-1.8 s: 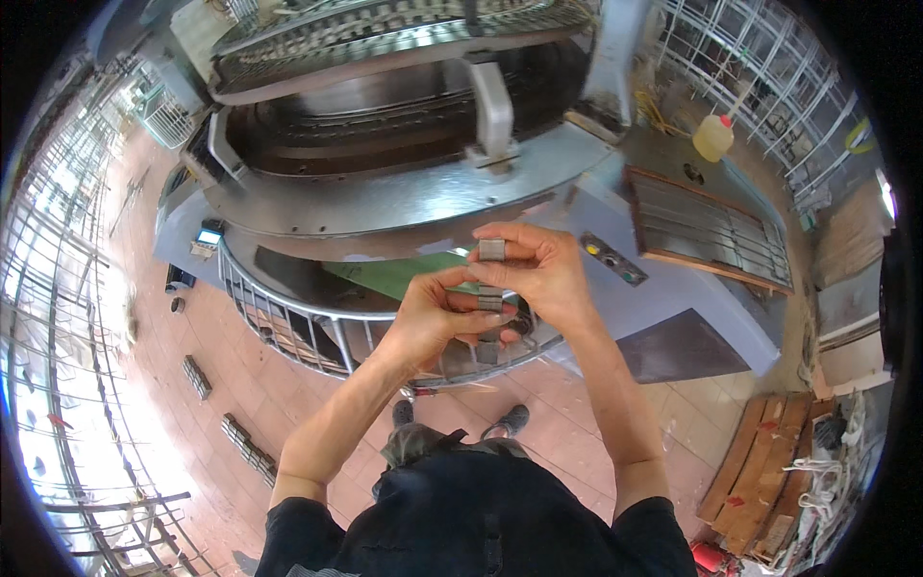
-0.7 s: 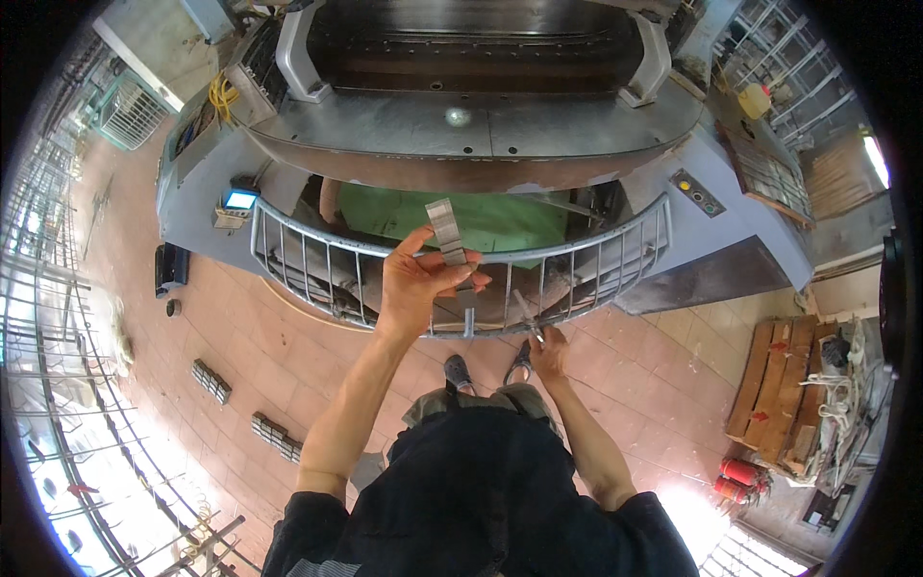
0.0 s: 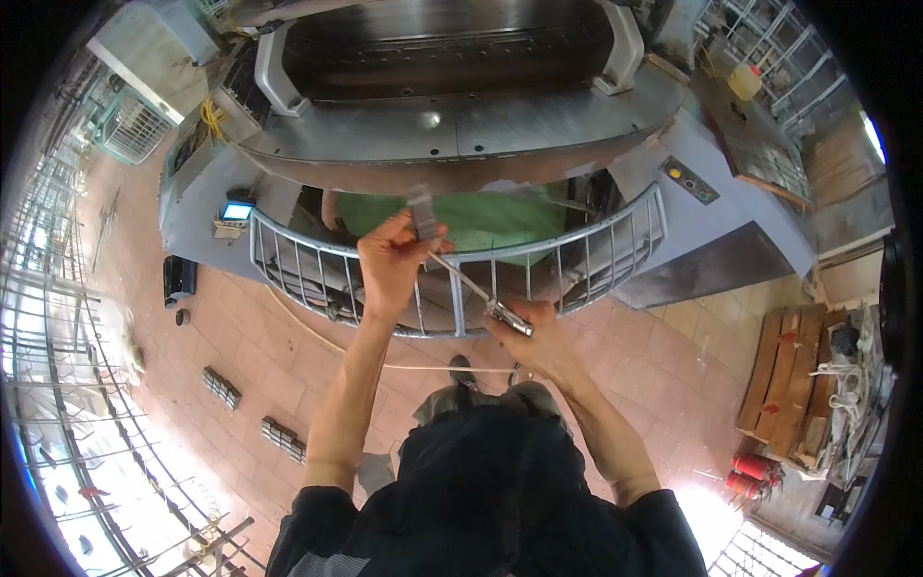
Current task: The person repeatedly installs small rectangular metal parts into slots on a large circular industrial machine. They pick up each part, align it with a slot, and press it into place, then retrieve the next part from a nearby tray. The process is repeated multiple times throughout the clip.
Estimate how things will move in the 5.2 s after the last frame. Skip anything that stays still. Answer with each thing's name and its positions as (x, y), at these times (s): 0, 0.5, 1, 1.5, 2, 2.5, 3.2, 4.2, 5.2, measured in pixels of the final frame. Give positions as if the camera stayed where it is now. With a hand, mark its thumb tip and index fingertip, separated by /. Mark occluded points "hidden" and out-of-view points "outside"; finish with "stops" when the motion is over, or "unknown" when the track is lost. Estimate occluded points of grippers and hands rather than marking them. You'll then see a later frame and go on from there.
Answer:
bundle of flat metal needles: (424, 218) (475, 226) (558, 269) (519, 247) (501, 233) (502, 235) (510, 232) (503, 227) (513, 246)
air blow gun with hose: (498, 310) (563, 298) (565, 303) stops
left hand: (438, 241)/(428, 205) (494, 254)/(485, 229) (566, 285)/(561, 268) (527, 261)/(521, 242) (510, 251)/(509, 229) (510, 252)/(510, 233) (520, 253)/(517, 232) (511, 236)/(513, 224) (512, 265)/(517, 242)
right hand: (494, 312)/(500, 311) (554, 311)/(566, 292) (549, 239)/(543, 241) (507, 215)/(502, 223) (496, 201)/(494, 210) (499, 206)/(501, 213) (523, 204)/(520, 209) (496, 201)/(497, 206) (497, 219)/(500, 226)

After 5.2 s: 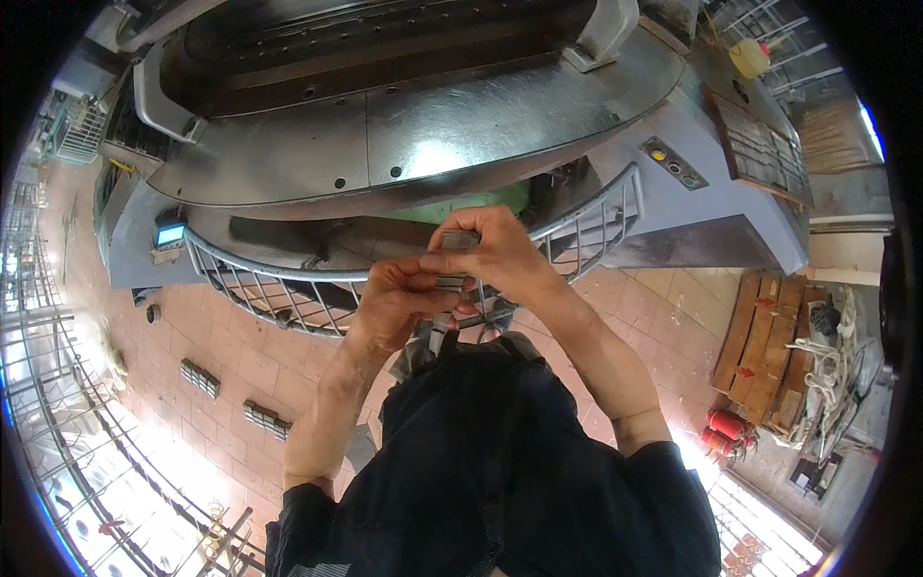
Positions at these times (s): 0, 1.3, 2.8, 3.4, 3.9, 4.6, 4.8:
bundle of flat metal needles: (453, 277) (435, 272) (581, 390) (628, 422) (626, 420) (611, 366) (599, 294)
left hand: (452, 301)/(459, 269) (437, 285)/(441, 258) (582, 406)/(590, 387) (622, 437)/(629, 423) (619, 429)/(625, 418) (620, 388)/(627, 372) (626, 324)/(632, 301)
right hand: (432, 247)/(438, 249) (432, 250)/(429, 250) (595, 368)/(589, 351) (649, 402)/(640, 388) (647, 404)/(640, 388) (591, 391)/(595, 359) (585, 316)/(590, 284)

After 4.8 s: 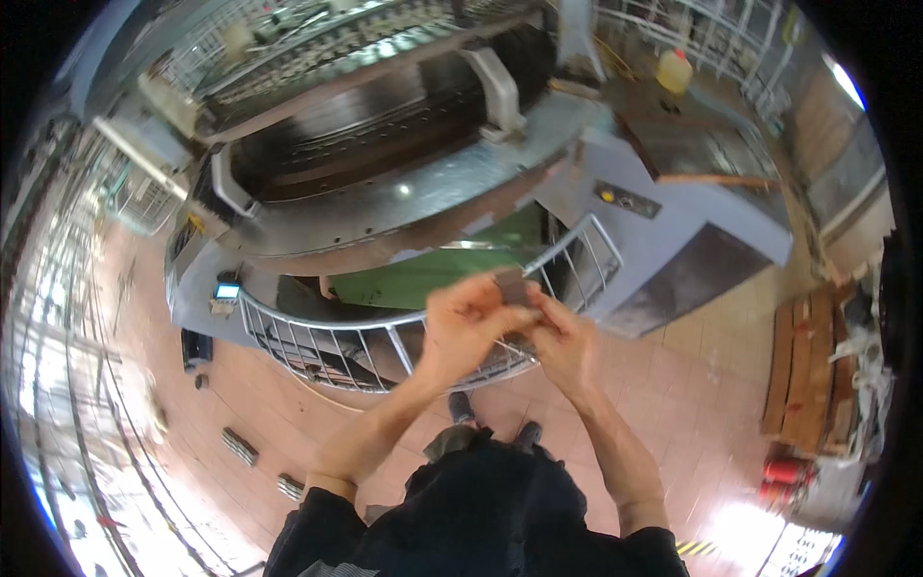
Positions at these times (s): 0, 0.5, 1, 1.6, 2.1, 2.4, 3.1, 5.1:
bundle of flat metal needles: (513, 293) (362, 167) (364, 154) (382, 109) (379, 108) (380, 107) (382, 109) (386, 112)
left hand: (523, 301)/(524, 282) (366, 162)/(364, 150) (356, 140)/(356, 140) (360, 148)/(371, 133) (361, 142)/(372, 130) (360, 145)/(371, 130) (358, 147)/(371, 129) (366, 140)/(368, 140)
right hand: (522, 324)/(522, 297) (376, 181)/(381, 169) (368, 154)/(374, 158) (389, 124)/(394, 127) stops

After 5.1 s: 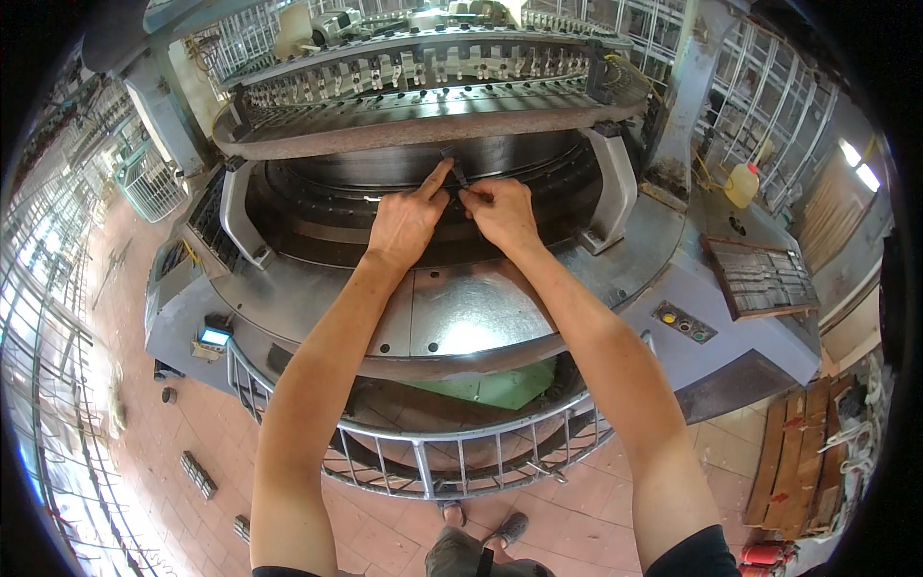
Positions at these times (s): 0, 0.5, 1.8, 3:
bundle of flat metal needles: (460, 176) (453, 179) (450, 165) (422, 165)
left hand: (429, 206)/(431, 206) (419, 205)/(428, 204) (417, 186)/(427, 180) (425, 164)/(418, 157)
right hand: (464, 191)/(469, 197) (450, 194)/(463, 207) (452, 176)/(456, 174) (433, 186)/(439, 181)

